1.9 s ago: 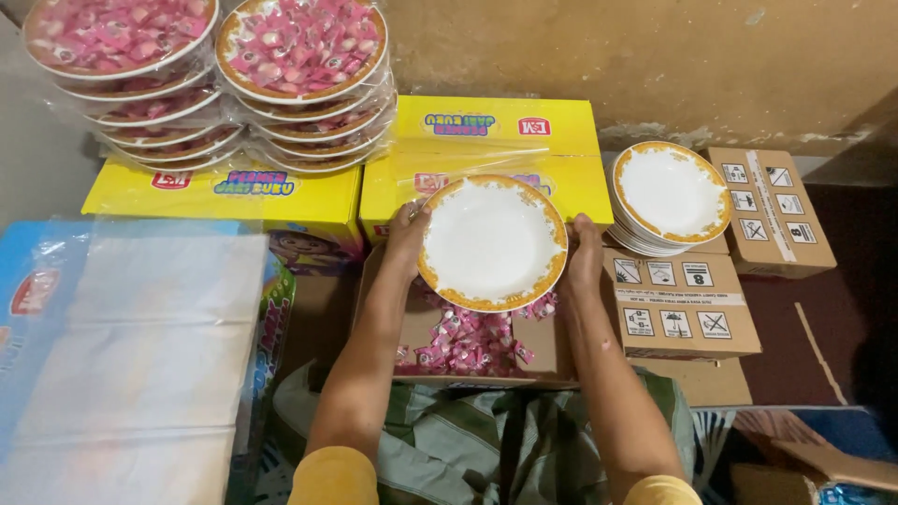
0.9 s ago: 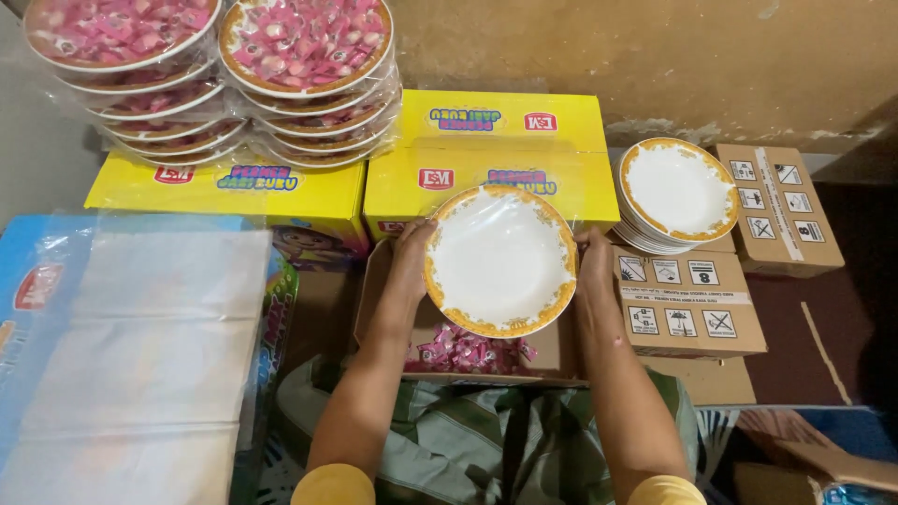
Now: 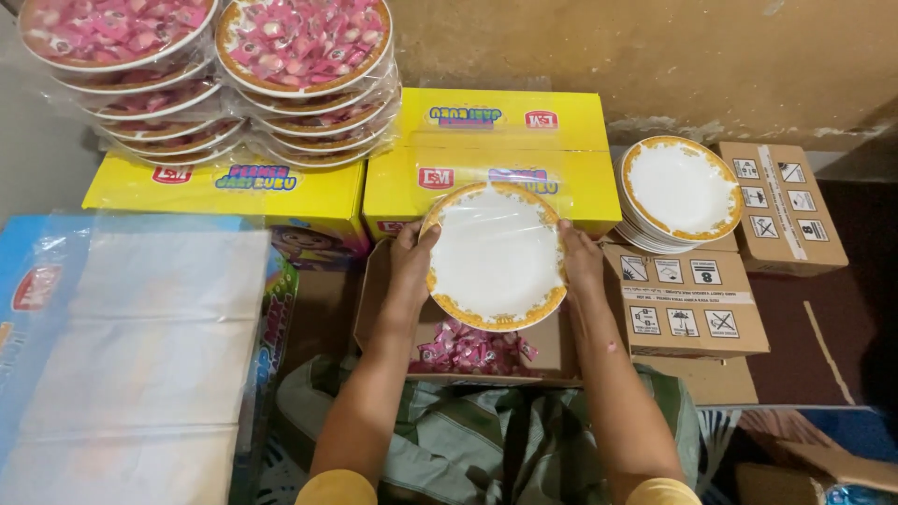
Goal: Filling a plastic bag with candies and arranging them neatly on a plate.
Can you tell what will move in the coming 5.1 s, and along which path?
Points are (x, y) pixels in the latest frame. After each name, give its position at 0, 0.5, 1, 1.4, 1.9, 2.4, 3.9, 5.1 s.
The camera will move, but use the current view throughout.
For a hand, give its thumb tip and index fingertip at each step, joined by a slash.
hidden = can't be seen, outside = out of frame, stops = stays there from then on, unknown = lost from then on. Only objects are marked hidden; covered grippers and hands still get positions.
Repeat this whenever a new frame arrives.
white plate with gold rim: (495, 257) (500, 249) (499, 243) (497, 234) (504, 218) (511, 220) (502, 182) (499, 180)
clear plastic bag: (494, 238) (499, 231) (497, 221) (494, 216) (501, 201) (508, 203) (499, 171) (496, 167)
left hand: (439, 225)/(433, 224) (414, 229)/(413, 213) (427, 221)/(420, 214) (421, 196)/(420, 189) (443, 213)/(424, 203) (446, 211)/(433, 204) (436, 155)/(415, 144) (459, 208)/(469, 153)
right hand: (559, 219)/(554, 224) (569, 230)/(568, 225) (567, 224)/(561, 229) (560, 227)/(553, 229) (570, 216)/(561, 220) (581, 220)/(568, 229) (560, 163)/(576, 153) (530, 212)/(539, 160)

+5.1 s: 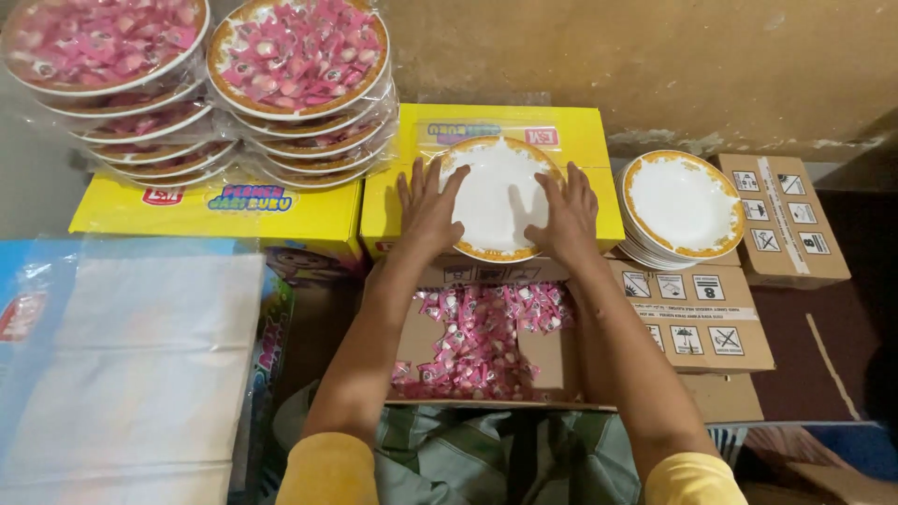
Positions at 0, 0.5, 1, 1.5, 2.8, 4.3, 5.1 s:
handful of pink wrapped candies: hidden hidden hidden hidden (494, 212) (471, 210) (489, 204)
left hand: (456, 227)/(466, 171) (454, 184)/(462, 175) (436, 256)/(430, 251) (450, 389)/(448, 374) (473, 211)/(485, 209) (443, 189)/(452, 178) (449, 192)/(458, 182)
right hand: (529, 230)/(537, 178) (519, 203)/(527, 183) (551, 284)/(545, 281) (506, 394)/(507, 389) (500, 232)/(494, 219) (487, 228)/(478, 210) (490, 222)/(493, 215)

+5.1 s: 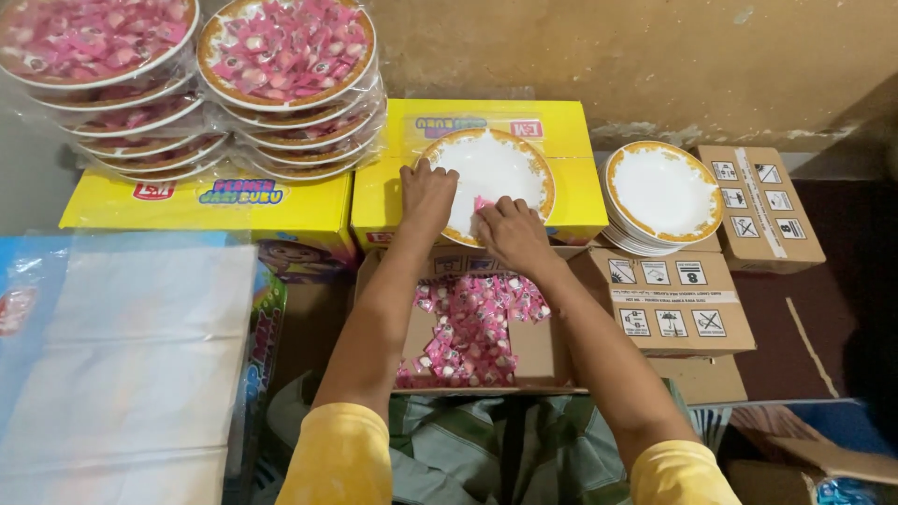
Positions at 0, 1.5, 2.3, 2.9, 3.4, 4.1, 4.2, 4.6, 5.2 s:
handful of pink wrapped candies: (481, 208) (485, 207) (493, 198) (487, 201) (490, 213) (501, 214) stops
left hand: (441, 196)/(450, 186) (424, 153)/(419, 138) (443, 130)/(429, 108) (460, 179)/(466, 174) (430, 190)/(438, 173) (454, 331)/(449, 318) (454, 362)/(453, 339) (443, 392)/(441, 379) (443, 372)/(437, 368)
right hand: (483, 225)/(485, 218) (476, 264)/(458, 232) (467, 264)/(461, 232) (472, 221)/(484, 190) (490, 216)/(499, 185) (502, 325)/(499, 306) (494, 351)/(487, 330) (496, 374)/(484, 365) (497, 344)/(496, 329)

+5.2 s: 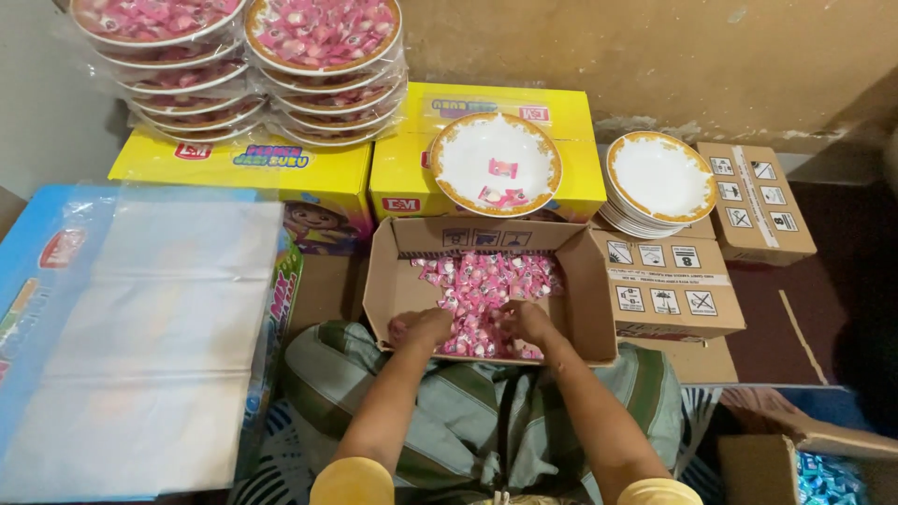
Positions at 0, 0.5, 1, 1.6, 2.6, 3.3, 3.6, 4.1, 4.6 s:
handful of pink wrapped candies: (502, 188) (502, 188) (502, 188) (502, 188) (502, 188) (502, 188) (502, 188) (514, 157) (517, 157)
left hand: (448, 338)/(442, 336) (477, 199)/(484, 193) (453, 258)/(454, 246) (447, 352)/(447, 343) (454, 274)/(453, 269) (466, 175)/(477, 162) (466, 156)/(471, 154) (467, 155)/(473, 149) (467, 215)/(470, 211)
right hand: (499, 322)/(499, 309) (531, 201)/(523, 181) (530, 269)/(518, 264) (495, 365)/(496, 352) (532, 266)/(528, 251) (493, 205)/(490, 193) (489, 204)/(485, 192) (473, 194)/(471, 186) (514, 230)/(510, 226)

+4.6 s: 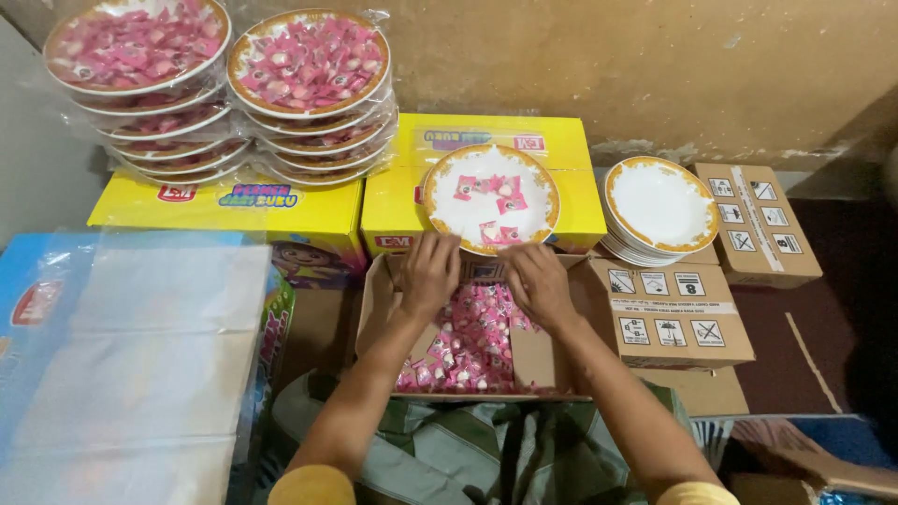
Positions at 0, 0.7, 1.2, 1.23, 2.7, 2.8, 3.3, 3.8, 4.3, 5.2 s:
left hand: (456, 250)/(459, 246) (442, 379)/(448, 372) (454, 297)/(465, 282) (459, 283)/(470, 268) (448, 387)/(453, 373) (442, 378)/(447, 368) (472, 239)/(484, 230) (453, 280)/(464, 274) (468, 319)/(476, 317) (474, 349)/(484, 333)
right hand: (505, 267)/(500, 261) (493, 376)/(488, 369) (530, 283)/(528, 276) (534, 271)/(531, 263) (499, 391)/(495, 384) (498, 382)/(494, 370) (533, 237)/(528, 225) (477, 239)/(476, 233) (478, 218)/(482, 205) (515, 321)/(510, 317)

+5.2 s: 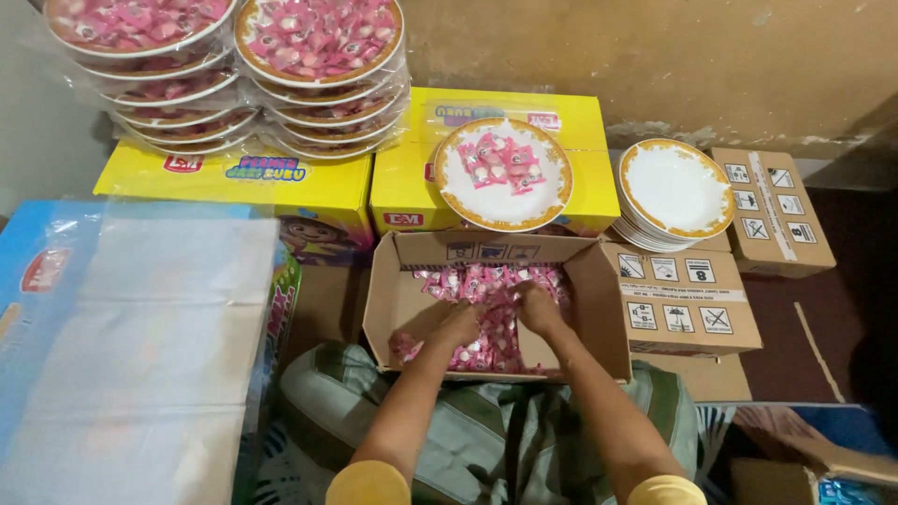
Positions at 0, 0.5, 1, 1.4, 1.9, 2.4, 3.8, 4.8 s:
left hand: (475, 330)/(485, 315) (459, 358)/(460, 351) (467, 358)/(477, 352) (468, 331)/(476, 326) (491, 193)/(498, 174) (461, 344)/(476, 334) (496, 193)/(518, 172) (442, 360)/(441, 350)
right hand: (517, 304)/(512, 299) (494, 359)/(488, 347) (508, 329)/(503, 321) (518, 308)/(513, 298) (532, 198)/(525, 184) (500, 336)/(496, 330) (535, 196)/(528, 179) (496, 368)/(494, 361)

